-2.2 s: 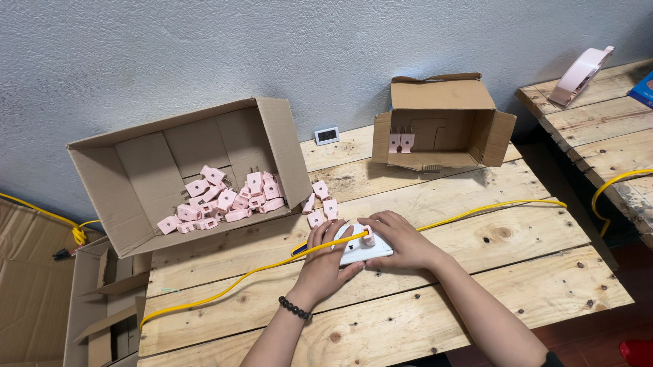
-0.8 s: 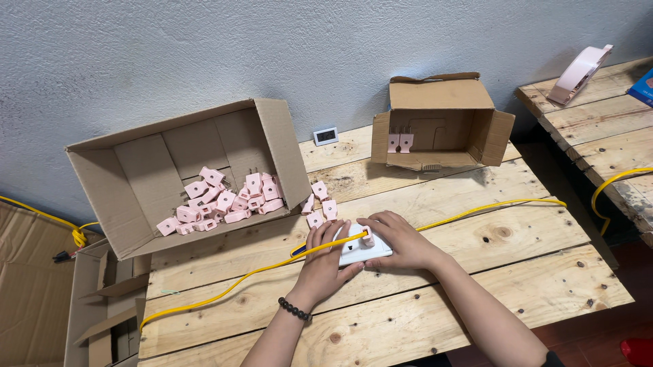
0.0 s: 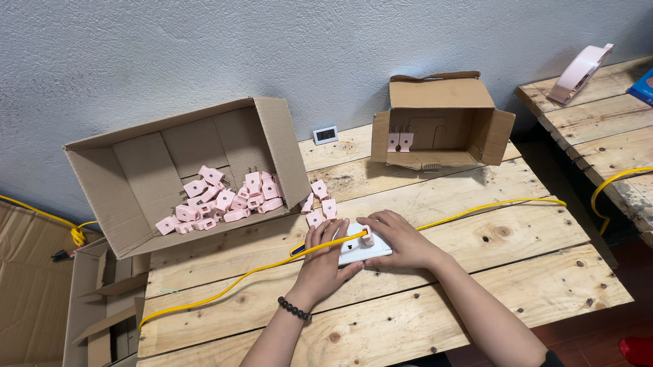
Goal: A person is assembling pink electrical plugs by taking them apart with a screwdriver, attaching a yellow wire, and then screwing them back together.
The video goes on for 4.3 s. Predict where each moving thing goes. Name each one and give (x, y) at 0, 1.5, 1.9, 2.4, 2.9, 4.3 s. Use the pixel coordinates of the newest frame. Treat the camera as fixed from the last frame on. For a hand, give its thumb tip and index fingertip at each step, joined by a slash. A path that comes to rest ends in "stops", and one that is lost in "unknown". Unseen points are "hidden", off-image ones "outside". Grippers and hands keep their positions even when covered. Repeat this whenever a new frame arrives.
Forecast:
left hand: (363, 263)/(349, 222) (364, 263)/(350, 222) (365, 264)/(353, 228) (364, 263)/(350, 223) (364, 263)/(352, 225) (367, 265)/(361, 238)

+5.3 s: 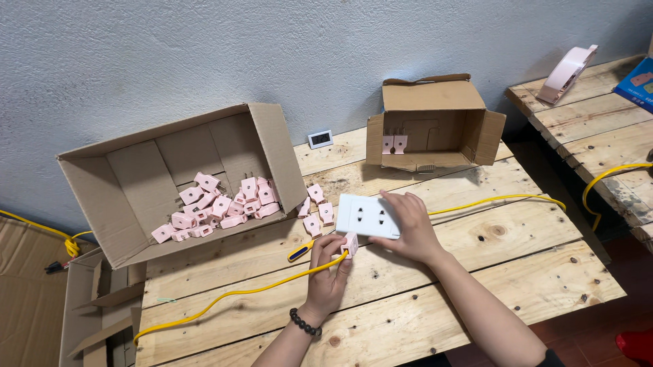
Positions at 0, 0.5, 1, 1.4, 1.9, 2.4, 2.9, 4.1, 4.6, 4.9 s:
pink electrical plug: (350, 245) (347, 249) (343, 238) (345, 237) (346, 237) (351, 245) (346, 234) (383, 214) (393, 207) (388, 213)
white power socket: (368, 216) (363, 239) (363, 244) (364, 245) (364, 245) (389, 200) (433, 194) (446, 197) stops
yellow and black screwdriver: (307, 247) (307, 247) (307, 247) (307, 247) (307, 247) (307, 247) (307, 247) (307, 247) (317, 228) (333, 225)
yellow wire: (237, 293) (235, 290) (236, 282) (237, 281) (237, 282) (237, 296) (235, 282) (253, 274) (258, 288) (259, 290)
left hand: (346, 258)/(346, 241) (346, 258)/(346, 242) (348, 248)/(344, 232) (348, 246)/(346, 231) (350, 246)/(347, 232) (350, 256)/(347, 238) (348, 252)/(343, 229) (304, 235)/(304, 233) (311, 251)/(310, 244) (328, 247)/(331, 242)
right hand: (370, 241)/(380, 193) (368, 264)/(363, 214) (370, 267)/(360, 226) (370, 267)/(359, 225) (370, 267)/(360, 225) (387, 218)/(401, 185) (423, 211)/(457, 196) (389, 205)/(374, 211) (403, 195)/(378, 200) (397, 200)/(373, 206)

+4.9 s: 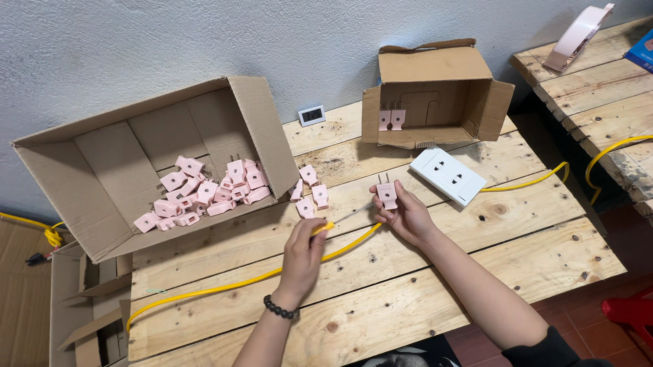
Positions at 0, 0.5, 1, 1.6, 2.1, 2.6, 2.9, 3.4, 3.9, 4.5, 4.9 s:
left hand: (325, 234)/(327, 227) (334, 234)/(334, 225) (334, 240)/(343, 230) (334, 236)/(338, 219) stops
right hand: (396, 181)/(370, 187) (388, 189)/(367, 198) (379, 196)/(368, 194) (376, 202)/(369, 194) stops

